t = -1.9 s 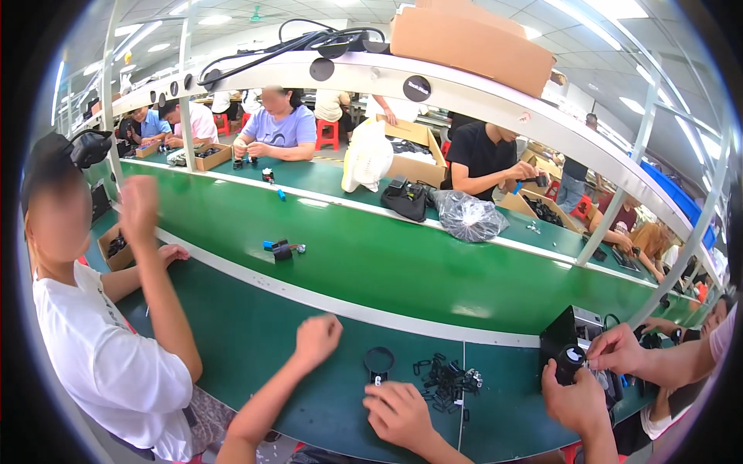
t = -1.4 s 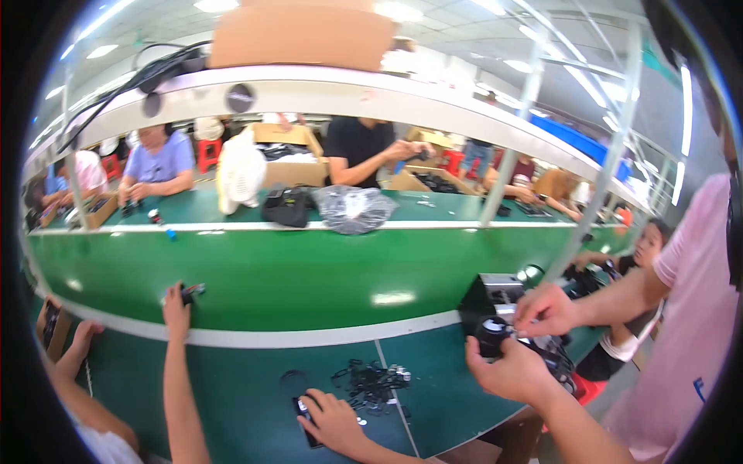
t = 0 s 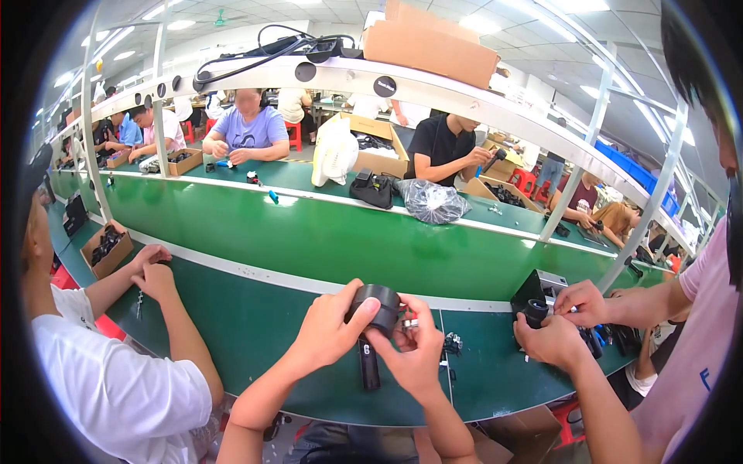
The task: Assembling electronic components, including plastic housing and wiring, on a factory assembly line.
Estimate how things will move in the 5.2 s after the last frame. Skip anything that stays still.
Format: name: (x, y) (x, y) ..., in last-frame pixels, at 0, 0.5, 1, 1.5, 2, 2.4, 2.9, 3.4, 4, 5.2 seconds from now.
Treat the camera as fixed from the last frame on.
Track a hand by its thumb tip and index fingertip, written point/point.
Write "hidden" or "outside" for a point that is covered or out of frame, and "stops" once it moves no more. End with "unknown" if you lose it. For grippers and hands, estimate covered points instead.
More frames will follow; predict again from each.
black fan head with wired circuit board and blue battery: (376, 310) (408, 344) (369, 332) (363, 330) (363, 332) (364, 331) (361, 326) (362, 314) (360, 299) (357, 296)
left hand: (376, 305)/(365, 292) (366, 331)/(355, 314) (358, 335)/(357, 330) (355, 333)/(356, 329) (359, 330)/(362, 330) (363, 331)/(362, 330) (361, 329)/(359, 323) (359, 322)/(362, 314) (352, 303)/(364, 309) (336, 313)/(356, 301)
right hand: (370, 332)/(400, 297) (431, 337)/(418, 350) (387, 328)/(381, 344) (384, 329)/(390, 335) (380, 332)/(387, 334) (380, 333)/(387, 336) (381, 344)/(384, 330) (381, 346)/(388, 332) (395, 317)/(393, 321) (350, 325)/(384, 317)

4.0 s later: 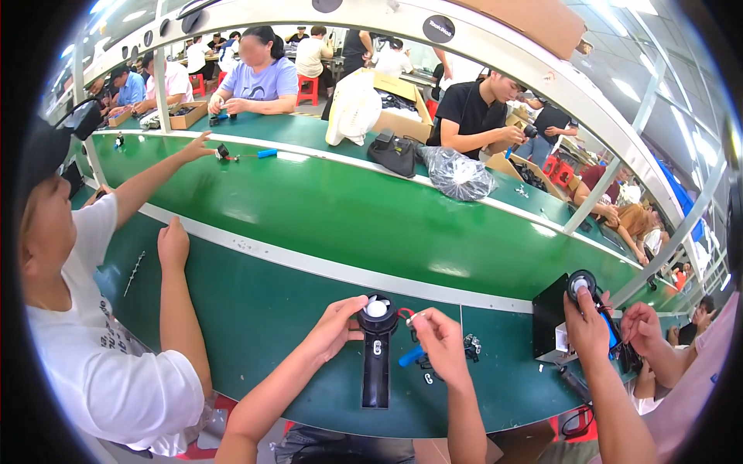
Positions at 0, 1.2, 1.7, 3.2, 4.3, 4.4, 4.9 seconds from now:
black plastic fan handle housing: (376, 357) (366, 373) (366, 375) (378, 385) (373, 408) (373, 407) (358, 391)
black fan head with wired circuit board and blue battery: (377, 313) (381, 319) (385, 322) (389, 332) (382, 355) (381, 353) (372, 327)
left hand: (362, 297)/(375, 302) (343, 314)/(368, 297) (349, 314)/(372, 300) (351, 327)/(365, 312) (392, 385)/(372, 328) (395, 380)/(375, 319) (349, 316)/(376, 295)
right hand: (414, 321)/(410, 323) (359, 330)/(402, 324) (367, 340)/(396, 309) (371, 336)/(403, 327) (371, 373)/(402, 332) (371, 372)/(400, 331) (390, 388)/(414, 349)

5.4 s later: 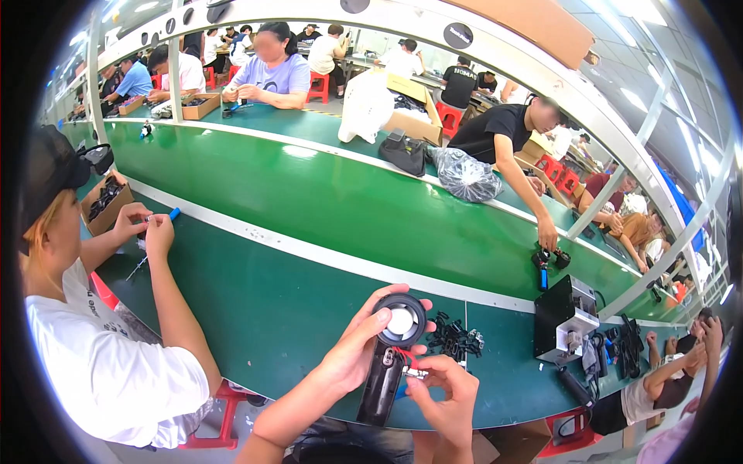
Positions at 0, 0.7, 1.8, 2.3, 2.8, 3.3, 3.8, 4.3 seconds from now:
black plastic fan handle housing: (384, 376) (399, 365) (385, 359) (390, 371) (396, 384) (410, 390) (414, 400) (418, 405)
black fan head with wired circuit board and blue battery: (399, 320) (403, 344) (389, 314) (399, 319) (410, 328) (417, 326) (422, 326) (423, 328)
left hand: (388, 309)/(409, 288) (395, 376)/(400, 313) (373, 299)/(384, 289) (386, 310)/(392, 303) (404, 323)/(410, 320) (403, 320)/(409, 314) (409, 323)/(416, 313) (408, 326)/(413, 312)
right hand: (408, 378)/(417, 363) (394, 364)/(421, 325) (396, 362)/(417, 338) (419, 342)/(420, 331) (426, 348)/(426, 336) (426, 352)/(436, 344) (427, 361)/(441, 359) (430, 373)/(445, 366)

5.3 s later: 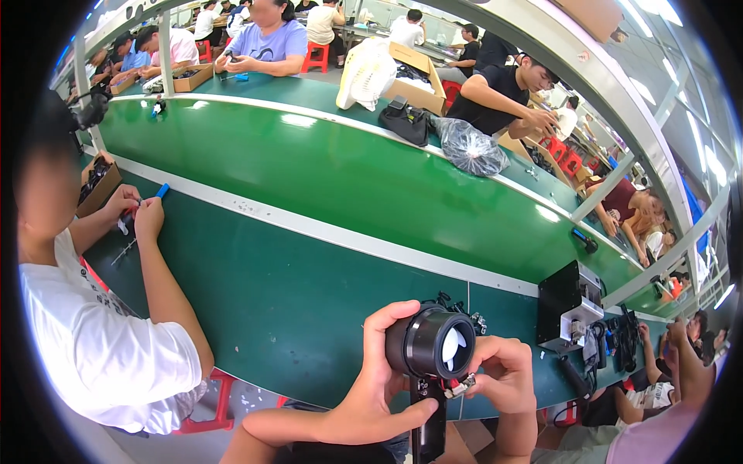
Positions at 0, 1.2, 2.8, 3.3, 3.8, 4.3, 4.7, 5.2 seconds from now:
black plastic fan handle housing: (427, 412) (413, 409) (430, 399) (427, 396) (424, 396) (422, 390) (416, 393) (430, 405)
black fan head with wired circuit board and blue battery: (432, 342) (419, 338) (424, 322) (418, 320) (424, 324) (417, 316) (419, 315) (435, 324)
left hand: (434, 399)/(410, 299) (410, 376)/(398, 295) (423, 384)/(404, 284) (424, 362)/(391, 280) (435, 369)/(405, 285) (421, 350)/(396, 283) (415, 357)/(398, 277) (418, 373)/(418, 287)
right hand: (457, 383)/(461, 370) (454, 405)/(461, 390) (451, 375)/(445, 367) (459, 368)/(450, 368) (451, 362)/(447, 351) (443, 359)/(444, 337) (447, 361)/(448, 340) (443, 372)/(450, 356)

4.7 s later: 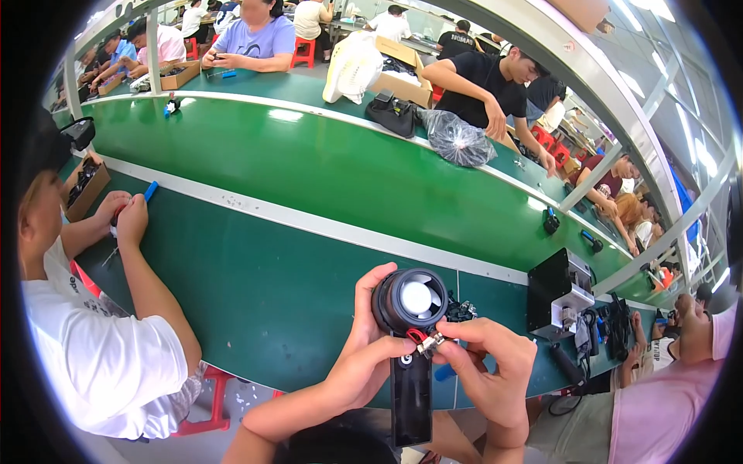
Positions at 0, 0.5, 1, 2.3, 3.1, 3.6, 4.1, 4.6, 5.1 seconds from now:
black plastic fan handle housing: (411, 380) (426, 392) (432, 392) (431, 398) (433, 396) (431, 401) (430, 406) (417, 417) (415, 410)
black fan head with wired circuit board and blue battery: (411, 302) (427, 311) (429, 311) (429, 313) (433, 318) (430, 322) (428, 322) (426, 332) (427, 329)
left hand: (409, 344)/(388, 264) (412, 360)/(409, 274) (409, 355)/(409, 279) (410, 358)/(409, 279) (412, 351)/(421, 296) unknown
right hand: (441, 348)/(441, 326) (437, 358)/(443, 342) (450, 350)/(454, 335) (441, 367)/(450, 361) (448, 362)/(443, 347) (441, 361)/(433, 347) (438, 373)/(426, 362) (435, 393)/(418, 383) (429, 385)/(419, 371)

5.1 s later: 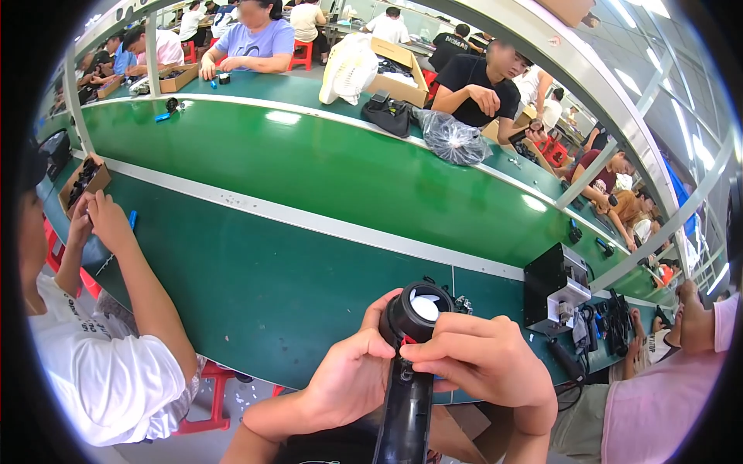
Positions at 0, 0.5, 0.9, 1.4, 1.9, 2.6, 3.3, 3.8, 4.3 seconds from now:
black plastic fan handle housing: (407, 398) (390, 388) (389, 390) (386, 382) (392, 372) (415, 346) (411, 318) (415, 319) (411, 309)
black fan head with wired circuit board and blue battery: (418, 316) (406, 312) (400, 321) (400, 315) (405, 302) (430, 287) (431, 260) (415, 268) (400, 254)
left hand: (394, 345)/(410, 293) (380, 340)/(397, 276) (406, 380)/(366, 269) (395, 370)/(376, 267) (403, 358)/(380, 261) (429, 338)/(420, 251) (423, 303)/(425, 251) (421, 305)/(411, 260) (404, 290)/(391, 246)
right hand: (420, 371)/(409, 356) (411, 373)/(401, 362) (395, 392)/(453, 341) (396, 370)/(429, 301) (400, 354)/(431, 291) (414, 360)/(434, 321) (453, 374)/(461, 348) (402, 338)/(418, 324) (396, 346)/(420, 322)

